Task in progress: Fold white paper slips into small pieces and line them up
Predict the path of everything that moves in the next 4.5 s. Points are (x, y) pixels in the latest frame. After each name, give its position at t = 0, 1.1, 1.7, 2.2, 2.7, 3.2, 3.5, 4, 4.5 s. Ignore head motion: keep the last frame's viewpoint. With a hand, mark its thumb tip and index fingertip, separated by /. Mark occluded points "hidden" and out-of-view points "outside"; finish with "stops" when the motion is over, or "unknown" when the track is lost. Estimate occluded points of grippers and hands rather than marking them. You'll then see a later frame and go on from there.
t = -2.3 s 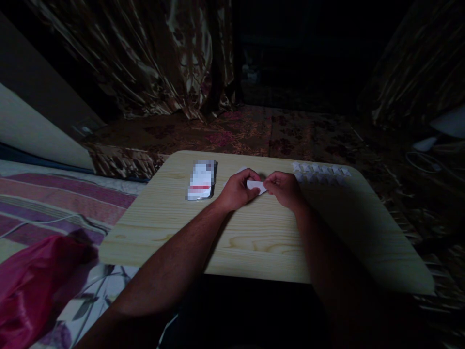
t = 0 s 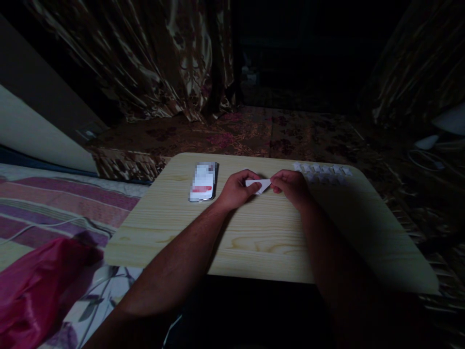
folded white paper slip: (259, 184) (260, 194) (263, 192) (263, 186) (261, 177) stops
left hand: (261, 186)/(260, 181) (263, 188)/(260, 190) (263, 186)/(262, 189) (260, 184)/(259, 184) (259, 181)/(256, 181) stops

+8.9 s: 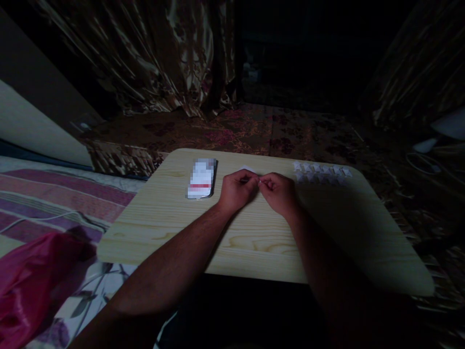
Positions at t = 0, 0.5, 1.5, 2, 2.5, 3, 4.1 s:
left hand: (258, 179)/(258, 179) (258, 178)/(257, 179) (256, 175)/(253, 170) (259, 177)/(255, 172) (261, 179)/(258, 178) (261, 179)/(256, 180) (258, 177)/(254, 178)

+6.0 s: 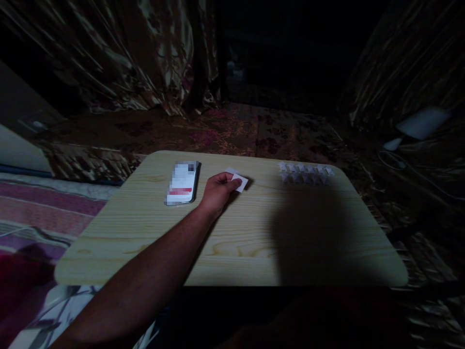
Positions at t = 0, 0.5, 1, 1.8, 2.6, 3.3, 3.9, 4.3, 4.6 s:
left hand: (241, 180)/(236, 181) (241, 180)/(238, 177) (238, 180)/(235, 173) (245, 188)/(245, 175) (243, 185)/(240, 176) (245, 189)/(241, 179) stops

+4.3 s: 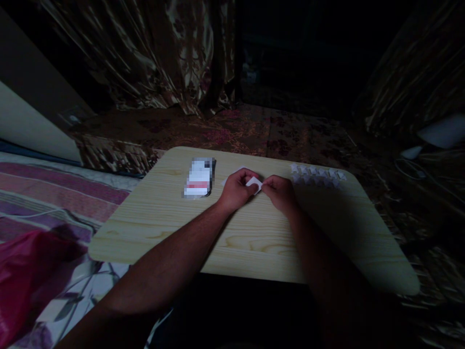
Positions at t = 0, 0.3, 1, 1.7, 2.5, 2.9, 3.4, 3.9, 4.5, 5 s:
left hand: (260, 188)/(258, 178) (260, 187)/(258, 178) (262, 188)/(258, 178) (258, 181)/(255, 178) (258, 182)/(258, 180) (256, 180)/(258, 179) (257, 182)/(256, 179) (257, 181)/(253, 178) stops

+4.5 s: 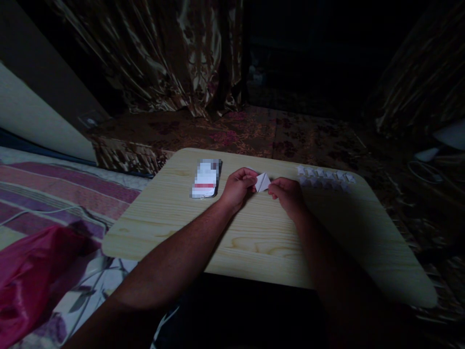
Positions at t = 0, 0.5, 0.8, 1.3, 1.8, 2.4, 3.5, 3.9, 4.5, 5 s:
left hand: (259, 179)/(256, 177) (261, 180)/(258, 176) (264, 181)/(259, 183) (264, 181)/(260, 185) (262, 180)/(260, 184) (262, 179)/(260, 186) (264, 185)/(261, 188) stops

